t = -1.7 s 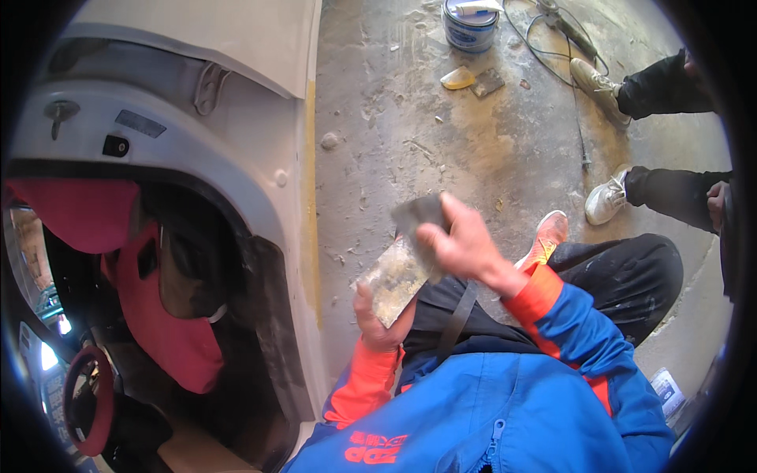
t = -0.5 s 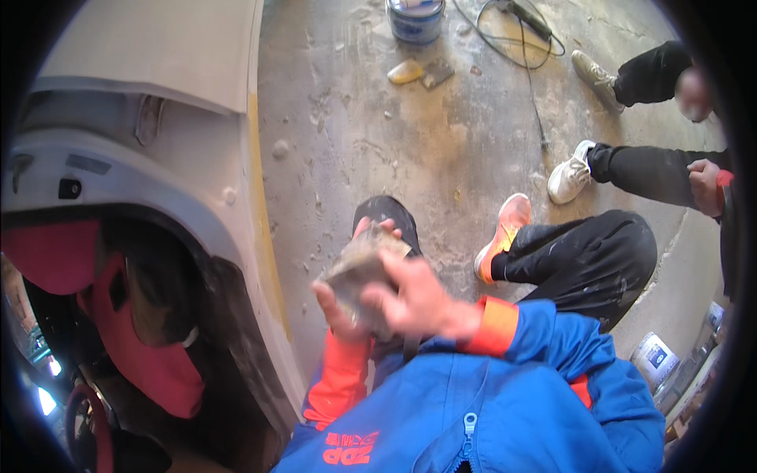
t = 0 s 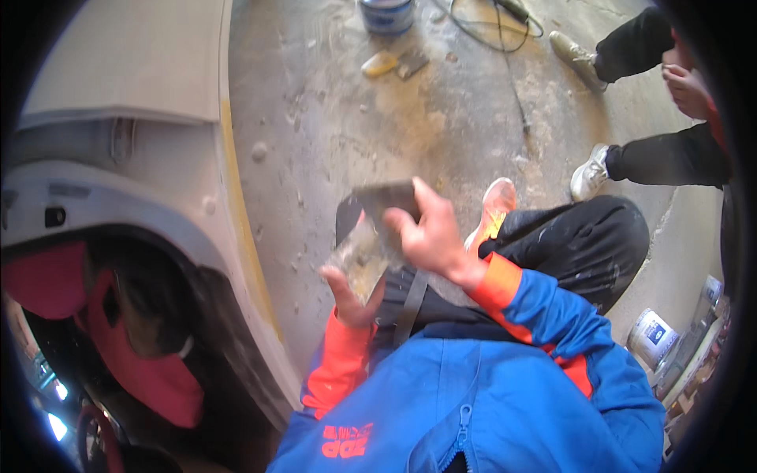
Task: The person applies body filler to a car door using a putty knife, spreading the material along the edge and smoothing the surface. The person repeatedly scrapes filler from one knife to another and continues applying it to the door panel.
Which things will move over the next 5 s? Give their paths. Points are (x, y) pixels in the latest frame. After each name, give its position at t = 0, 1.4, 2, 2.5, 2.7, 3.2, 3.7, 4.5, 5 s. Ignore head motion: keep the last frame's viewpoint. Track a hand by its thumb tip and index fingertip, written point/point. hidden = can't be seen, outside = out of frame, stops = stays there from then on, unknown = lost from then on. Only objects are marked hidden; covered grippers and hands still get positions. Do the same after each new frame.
filler-stained metal putty scraper: (358, 260) (381, 268) (370, 245) (375, 237) (380, 241) (392, 272) (380, 276) (390, 249) (371, 241)
dark steel putty scraper: (388, 210) (400, 221) (407, 251) (415, 217) (425, 196) (389, 239) (384, 248) (408, 214) (405, 214)
left hand: (313, 269)/(367, 207) (350, 255)/(404, 215) (330, 226)/(398, 208) (379, 235)/(396, 221) (390, 246)/(400, 233) (418, 268)/(416, 274) (406, 267)/(407, 274) (408, 260)/(412, 265) (388, 248)/(393, 240)
right hand: (383, 247)/(380, 219) (398, 224)/(397, 201) (400, 254)/(401, 235) (409, 214)/(409, 201) (414, 194)/(416, 182) (399, 247)/(393, 229) (394, 254)/(389, 239) (402, 222)/(401, 206) (398, 209)/(398, 193)

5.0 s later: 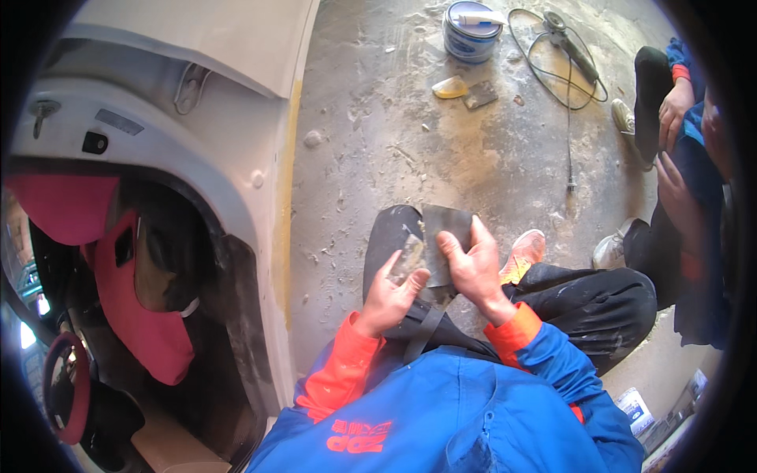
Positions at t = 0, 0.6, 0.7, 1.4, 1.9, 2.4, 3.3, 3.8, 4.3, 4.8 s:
filler-stained metal putty scraper: (408, 258) (410, 268) (408, 275) (415, 279) (413, 246) (393, 237) (391, 243) (409, 243) (305, 295) (195, 180)
dark steel putty scraper: (447, 241) (431, 242) (418, 249) (445, 223) (446, 212) (388, 271) (423, 273) (464, 209) (369, 202) (292, 206)
left hand: (424, 269)/(429, 262) (429, 275)/(428, 276) (426, 278)/(426, 280) (408, 255)/(412, 247) (406, 254)/(407, 249) (397, 269)/(408, 259) (391, 218)/(395, 236) (398, 246)/(399, 245) (285, 284)/(290, 287) (169, 150)/(170, 151)
right hand: (442, 235)/(446, 220) (430, 244)/(434, 229) (425, 251)/(431, 237) (458, 225)/(452, 236) (446, 238)/(441, 222) (420, 280)/(407, 273) (424, 238)/(421, 239) (464, 199)/(462, 210) (378, 191)/(370, 190) (298, 194)/(292, 192)

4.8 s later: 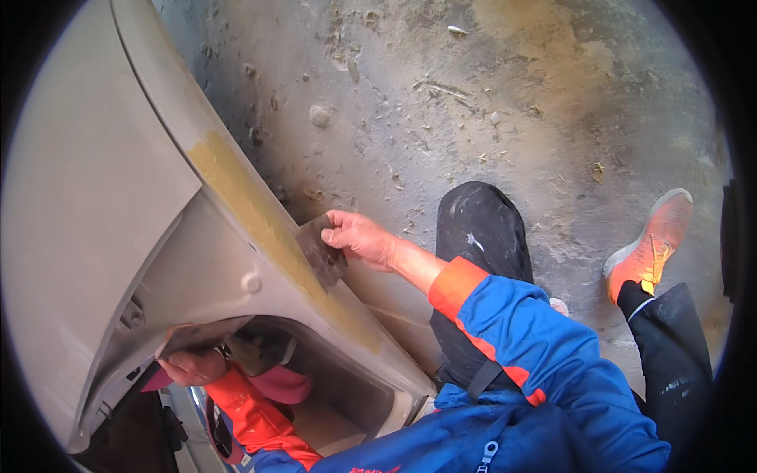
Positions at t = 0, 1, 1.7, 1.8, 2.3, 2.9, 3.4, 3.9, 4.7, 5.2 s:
filler-stained metal putty scraper: (203, 336) (193, 336) (186, 336) (191, 331) (203, 309) (207, 323) (253, 318) (325, 416) outside hidden
dark steel putty scraper: (321, 251) (362, 299) (334, 288) (342, 292) (373, 280) (343, 228) (370, 246) (421, 470) outside hidden
left hand: (165, 358)/(170, 332) (162, 334)/(171, 342) (164, 322)/(165, 338) (166, 319)/(166, 333) (182, 307)/(170, 325) (178, 321)/(177, 332) (233, 323)/(230, 301) (315, 348)/(338, 341) (479, 445)/(490, 416) (451, 361)/(450, 340)
right hand: (320, 234)/(315, 230) (369, 280)/(362, 275) (352, 289)/(344, 279) (354, 299)/(346, 285) (379, 295)/(372, 277) (353, 223)/(353, 209) (386, 219)/(383, 193) (472, 348)/(458, 326) (592, 423)/(596, 396) unknown

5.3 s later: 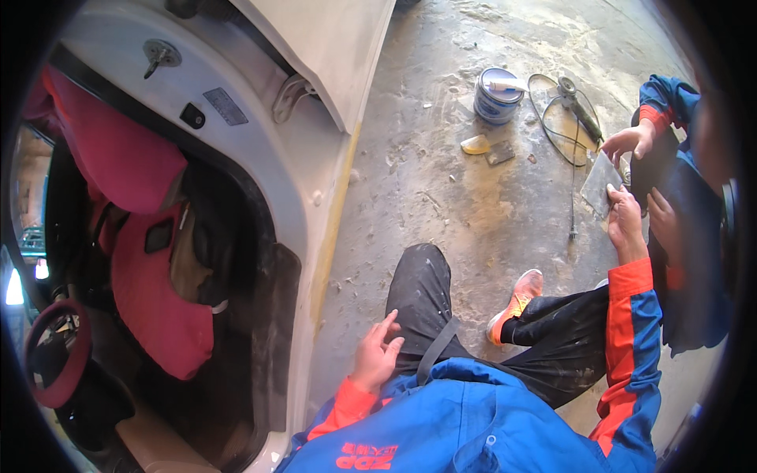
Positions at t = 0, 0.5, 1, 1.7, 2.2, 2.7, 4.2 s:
filler-stained metal putty scraper: (601, 184) (637, 185) (637, 185) (637, 185) (637, 185) (637, 185) hidden
dark steel putty scraper: (603, 182) (602, 113) (602, 113) (602, 113) (602, 113) (602, 113) hidden
left hand: (400, 337)/(398, 318) (329, 341)/(326, 330) (254, 332)/(249, 324) (240, 281)/(236, 272) (251, 288)/(248, 282) (254, 290)/(252, 287) unknown
right hand: (611, 185)/(610, 177) (609, 175)/(601, 176) (502, 247)/(513, 255) (464, 295)/(457, 279) (464, 254)/(457, 239) (476, 211)/(473, 202) unknown

